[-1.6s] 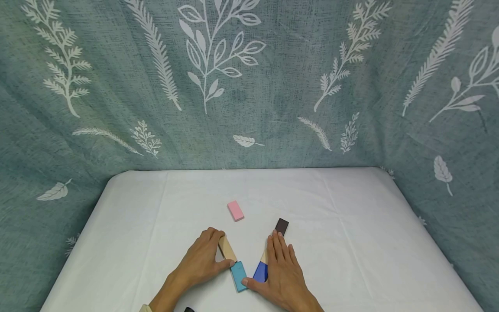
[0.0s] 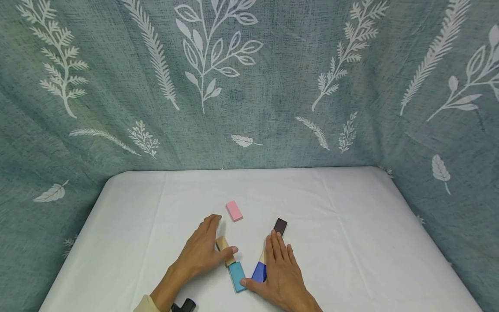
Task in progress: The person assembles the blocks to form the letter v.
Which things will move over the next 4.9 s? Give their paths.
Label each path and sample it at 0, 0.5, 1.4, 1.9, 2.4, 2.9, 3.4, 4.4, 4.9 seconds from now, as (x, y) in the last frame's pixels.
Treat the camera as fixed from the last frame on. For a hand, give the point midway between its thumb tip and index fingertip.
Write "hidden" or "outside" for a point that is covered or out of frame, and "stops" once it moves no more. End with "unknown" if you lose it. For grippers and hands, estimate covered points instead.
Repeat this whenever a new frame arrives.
left hand: (235, 228) (234, 219) (240, 209) (243, 206) (245, 204) (247, 205) (247, 206) (244, 208) (243, 207)

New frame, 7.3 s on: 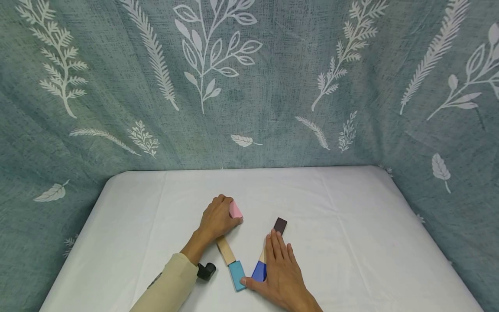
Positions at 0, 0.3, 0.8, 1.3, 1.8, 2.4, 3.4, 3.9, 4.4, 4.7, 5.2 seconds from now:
pink block: (235, 210) (235, 210) (234, 210) (233, 211) (232, 210) (229, 211) (219, 212) (215, 215) (214, 218) (214, 220) (215, 223)
left hand: (243, 207) (243, 207) (243, 207) (242, 207) (240, 207) (238, 208) (228, 209) (224, 212) (223, 215) (224, 218) (224, 221)

